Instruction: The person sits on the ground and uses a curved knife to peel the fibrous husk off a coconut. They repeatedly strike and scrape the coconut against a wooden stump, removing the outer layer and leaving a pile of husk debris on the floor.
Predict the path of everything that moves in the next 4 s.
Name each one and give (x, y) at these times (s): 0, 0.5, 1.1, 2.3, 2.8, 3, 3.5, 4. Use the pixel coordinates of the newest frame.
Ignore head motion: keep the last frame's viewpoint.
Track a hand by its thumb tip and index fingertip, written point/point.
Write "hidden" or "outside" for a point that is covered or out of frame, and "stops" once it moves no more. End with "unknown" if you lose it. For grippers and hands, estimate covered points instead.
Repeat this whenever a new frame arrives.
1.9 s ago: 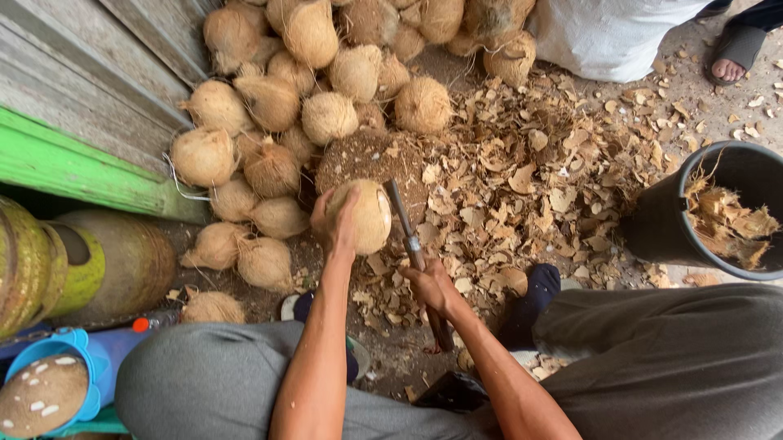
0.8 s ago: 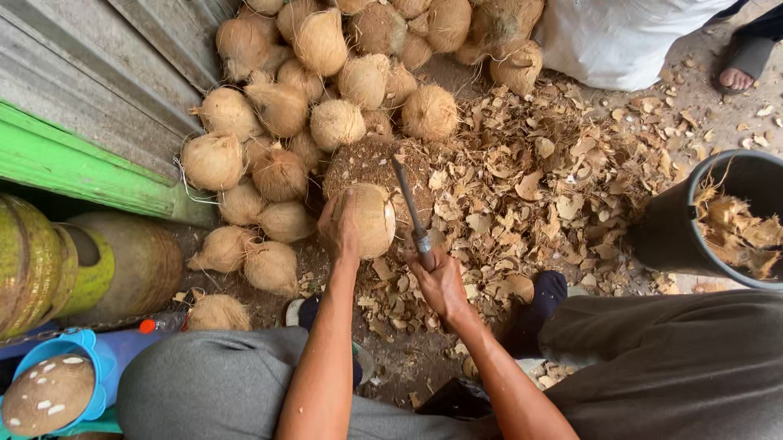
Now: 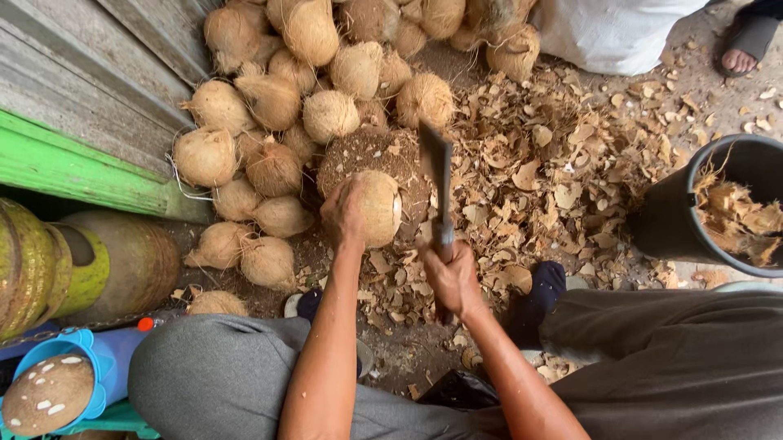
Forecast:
cleaver knife with wooden handle: (443, 224) (415, 230) (422, 232) (412, 227) (410, 235) (420, 235) (420, 234) (432, 224)
left hand: (352, 177)/(355, 183) (343, 171)/(358, 180) (359, 180)/(359, 180) (349, 185)/(355, 193) (348, 175)/(351, 184) (357, 181)/(357, 190) (354, 191)/(346, 195) (352, 195)/(351, 198)
right hand: (420, 243)/(436, 266) (413, 254)/(424, 270) (414, 261)/(416, 260) (403, 257)/(412, 276) (404, 253)/(416, 273) (410, 256)/(408, 245) (404, 266)/(411, 271) (409, 259)/(424, 277)

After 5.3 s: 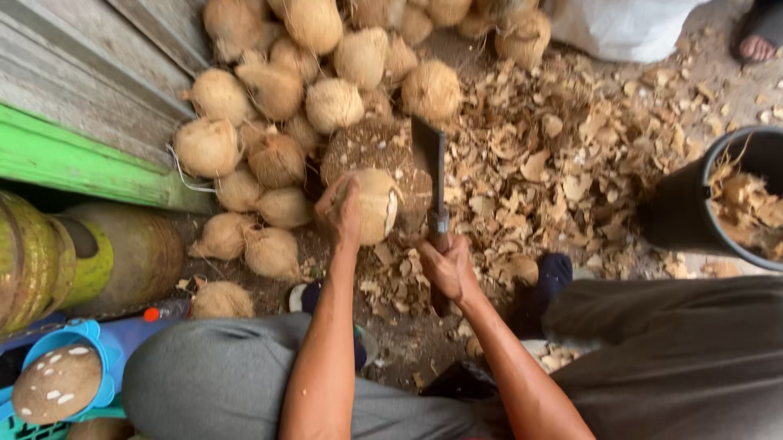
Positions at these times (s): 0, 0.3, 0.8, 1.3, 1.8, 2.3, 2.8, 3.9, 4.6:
cleaver knife with wooden handle: (438, 216) (436, 216) (428, 226) (420, 229) (425, 223) (430, 219) (423, 232) (425, 220) (413, 234)
left hand: (347, 190)/(348, 186) (349, 180)/(350, 179) (360, 193)/(346, 190) (349, 170)/(342, 170) (349, 171)/(349, 173) (355, 172)/(348, 177) (355, 185)/(348, 185) (343, 177)/(349, 192) (351, 179)/(349, 192)
right hand: (416, 250)/(411, 259) (412, 249)/(415, 261) (411, 248)/(411, 246) (408, 256)/(421, 266) (410, 251)/(409, 255) (417, 241)/(422, 249) (413, 255)/(418, 250) (413, 248)/(409, 251) (400, 243)/(406, 242)

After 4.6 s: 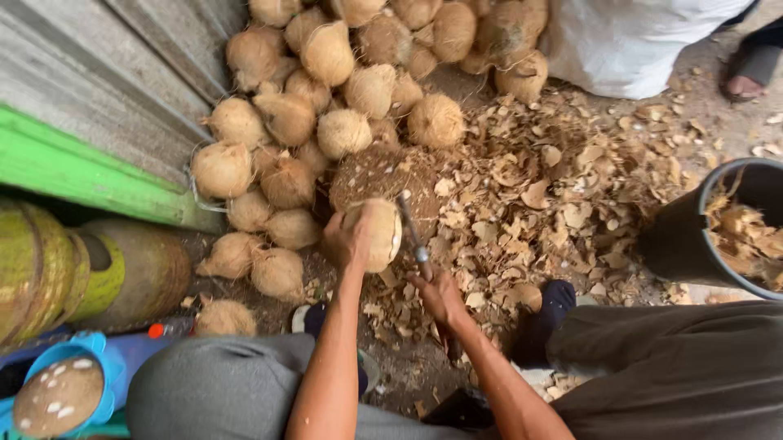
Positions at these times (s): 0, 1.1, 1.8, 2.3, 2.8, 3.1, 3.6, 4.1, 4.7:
light brown coconut: (371, 235) (370, 215) (372, 219) (371, 215) (367, 220) (372, 223) (370, 221) (372, 207) (370, 217)
cleaver knife with wooden handle: (420, 252) (420, 239) (413, 236) (419, 233) (422, 248) (446, 237) (418, 244) (435, 220) (448, 229)
left hand: (361, 199)/(358, 212) (349, 182)/(362, 201) (350, 182)/(364, 199) (358, 189)/(366, 200) (355, 185)/(359, 189) (356, 188)/(358, 191) (355, 190)/(357, 189) (354, 190)/(346, 192) (357, 188)/(352, 196)
right hand: (407, 260)/(412, 260) (408, 268)/(415, 283) (410, 252)/(417, 270) (438, 255)/(414, 264) (409, 270)/(428, 283) (424, 254)/(422, 267) (406, 264)/(412, 279) (417, 251)/(414, 251) (425, 252)/(429, 263)

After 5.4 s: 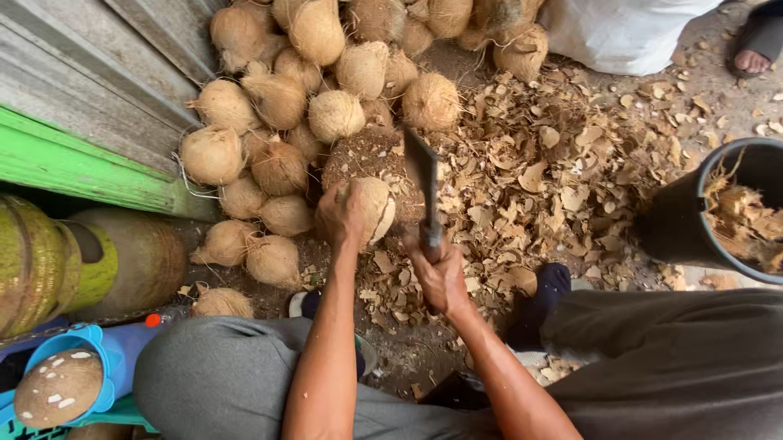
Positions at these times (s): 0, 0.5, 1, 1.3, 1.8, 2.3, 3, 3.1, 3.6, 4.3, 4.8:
cleaver knife with wooden handle: (431, 227) (416, 236) (417, 239) (419, 236) (434, 222) (456, 219) (414, 217) (421, 233) (410, 241) (416, 240) (434, 226)
left hand: (351, 190)/(344, 199) (355, 193)/(345, 191) (361, 197)/(344, 188) (347, 186)/(350, 199) (356, 173)/(358, 175) (353, 175)/(356, 173) (356, 186)/(354, 193) (347, 177)/(346, 182) (363, 204)/(344, 187) (345, 177)/(335, 190) (357, 181)/(345, 185)
right hand: (412, 255)/(419, 269) (409, 257)/(414, 273) (409, 267)/(414, 254) (401, 259)/(411, 271) (417, 241)/(431, 258) (424, 247)/(424, 258) (399, 254)/(409, 247) (408, 246)/(413, 238) (399, 259)/(412, 270) (403, 259)/(408, 263) (418, 248)/(424, 264)

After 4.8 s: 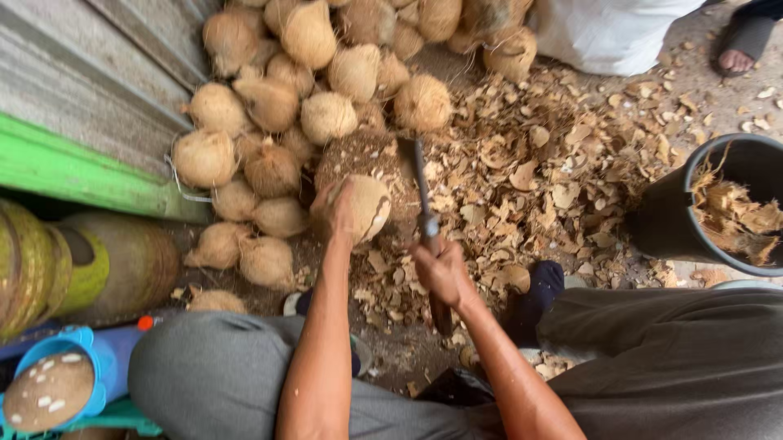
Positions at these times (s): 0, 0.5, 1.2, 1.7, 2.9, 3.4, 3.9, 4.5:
cleaver knife with wooden handle: (428, 224) (442, 222) (412, 230) (416, 245) (402, 235) (406, 233) (409, 238) (414, 229)
right hand: (413, 246)/(420, 261) (411, 248)/(417, 264) (402, 252)/(408, 266) (403, 252)/(415, 236) (392, 250)/(394, 264) (395, 254)/(404, 263) (396, 253)/(405, 261) (397, 250)/(410, 266)

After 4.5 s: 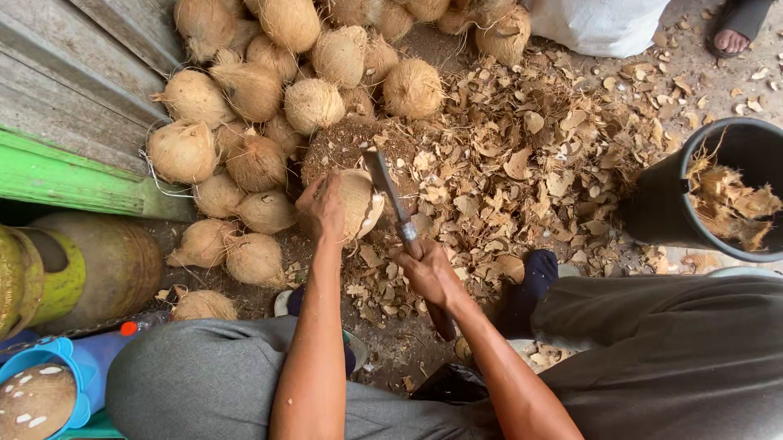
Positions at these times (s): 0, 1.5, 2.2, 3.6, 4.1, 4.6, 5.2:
light brown coconut: (349, 204) (340, 212) (343, 213) (340, 203) (340, 217) (343, 208) (343, 210)
cleaver knife with wooden handle: (406, 230) (403, 236) (417, 220) (410, 217) (402, 236) (403, 244) (419, 218)
left hand: (332, 173)/(329, 180) (314, 185)/(314, 173) (323, 183)/(329, 200) (338, 201)/(329, 204) (324, 188)/(321, 192) (346, 185)/(320, 175) (322, 174)/(327, 183)
right hand: (389, 253)/(403, 268) (388, 250)/(397, 268) (402, 248)/(408, 263) (400, 257)/(402, 254) (394, 258)/(406, 267) (395, 268)/(406, 281) (403, 245)/(408, 257)

